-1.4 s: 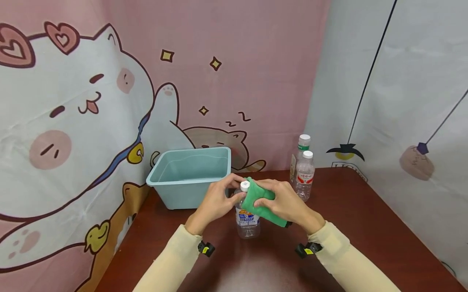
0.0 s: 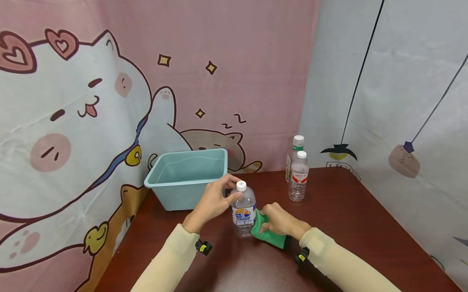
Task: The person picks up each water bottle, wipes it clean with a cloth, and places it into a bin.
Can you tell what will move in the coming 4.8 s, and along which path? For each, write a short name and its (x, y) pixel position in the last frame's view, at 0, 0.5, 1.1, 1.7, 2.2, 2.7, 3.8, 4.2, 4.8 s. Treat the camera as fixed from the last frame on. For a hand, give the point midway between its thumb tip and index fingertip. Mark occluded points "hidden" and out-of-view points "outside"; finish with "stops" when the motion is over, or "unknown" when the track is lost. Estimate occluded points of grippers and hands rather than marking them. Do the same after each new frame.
green cleaning cloth: (267, 232) (268, 225) (264, 207) (261, 205) (268, 218) (268, 232) (269, 211) (259, 204) (259, 207)
right hand: (262, 230) (262, 219) (258, 194) (255, 192) (262, 209) (262, 228) (262, 202) (253, 191) (256, 196)

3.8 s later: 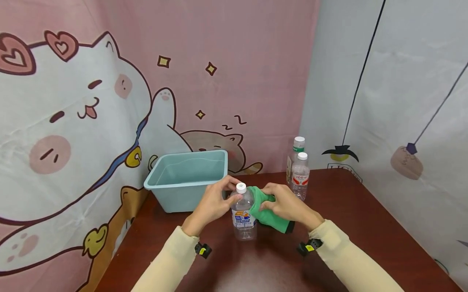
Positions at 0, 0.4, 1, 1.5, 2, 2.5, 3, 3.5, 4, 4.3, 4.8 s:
green cleaning cloth: (269, 213) (260, 206) (260, 209) (267, 227) (266, 234) (267, 232) (267, 224) (264, 212) (260, 207) (268, 204) (272, 198)
right hand: (262, 203) (254, 192) (256, 198) (261, 220) (262, 233) (262, 226) (261, 213) (259, 202) (256, 194) (262, 192) (269, 183)

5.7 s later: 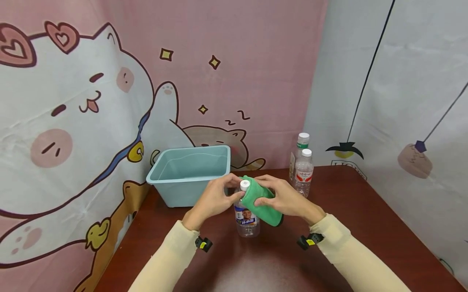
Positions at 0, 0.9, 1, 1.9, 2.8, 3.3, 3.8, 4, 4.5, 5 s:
green cleaning cloth: (260, 204) (272, 229) (272, 230) (272, 221) (263, 206) (267, 213) (272, 228) (272, 230) (271, 232) (273, 221)
right hand: (256, 193) (266, 220) (265, 224) (264, 208) (257, 193) (262, 199) (265, 221) (265, 227) (264, 229) (267, 210)

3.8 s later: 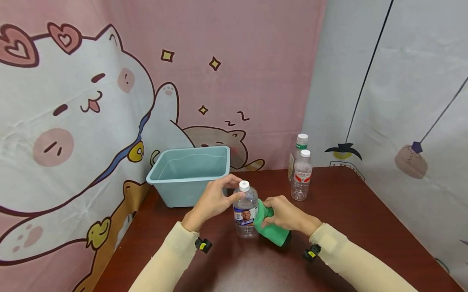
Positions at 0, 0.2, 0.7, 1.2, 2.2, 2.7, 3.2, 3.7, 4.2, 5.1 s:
clear water bottle with blue label: (246, 213) (246, 212) (246, 213) (246, 212) (246, 210) (238, 186) (201, 147) (172, 149) (171, 163) (172, 170)
green cleaning cloth: (271, 227) (271, 230) (270, 232) (272, 221) (264, 198) (279, 195) (285, 204) (290, 207) (300, 209) (315, 210)
left hand: (250, 190) (250, 190) (250, 190) (250, 189) (249, 189) (233, 164) (189, 126) (166, 126) (169, 144) (171, 156)
right hand: (264, 220) (264, 226) (263, 228) (266, 210) (260, 186) (279, 182) (283, 193) (288, 197) (298, 198) (315, 197)

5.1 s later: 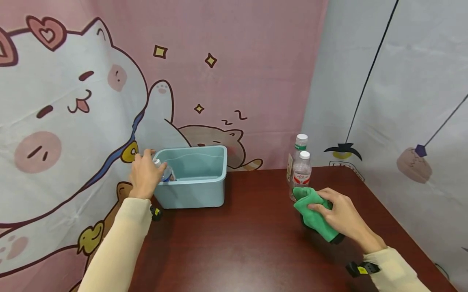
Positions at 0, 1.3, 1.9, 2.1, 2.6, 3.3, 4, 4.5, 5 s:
green cleaning cloth: (314, 215) (328, 206) (332, 209) (332, 209) (329, 210) (311, 210) (301, 214) (279, 209) (250, 205)
clear water bottle with red label: (301, 177) (301, 177) (300, 179) (300, 180) (282, 185) (258, 196) (244, 209) (240, 213) (239, 216)
left hand: (165, 157) (301, 162) (312, 162) (308, 162) (299, 167) (271, 172) (254, 186) (247, 190) (245, 189)
right hand: (314, 201) (331, 192) (336, 194) (335, 195) (332, 196) (312, 196) (302, 200) (278, 196) (249, 192)

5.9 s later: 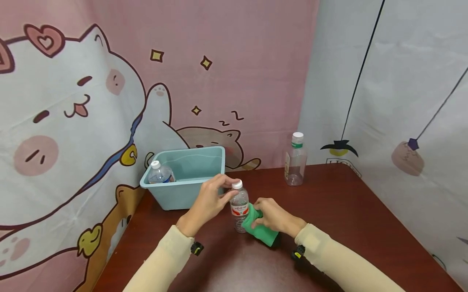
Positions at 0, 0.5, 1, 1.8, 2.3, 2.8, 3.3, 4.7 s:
green cleaning cloth: (259, 227) (260, 230) (259, 219) (251, 205) (257, 216) (260, 232) (261, 229) (248, 204)
right hand: (255, 223) (255, 226) (254, 210) (247, 193) (252, 207) (256, 227) (255, 223) (244, 190)

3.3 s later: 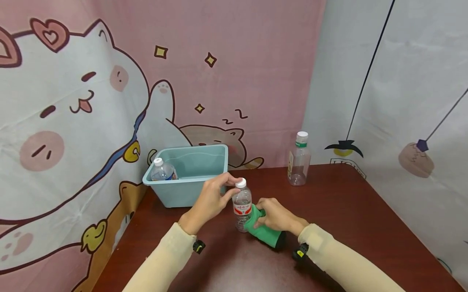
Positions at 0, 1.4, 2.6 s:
green cleaning cloth: (263, 229) (251, 203) (262, 232)
right hand: (257, 222) (247, 189) (257, 226)

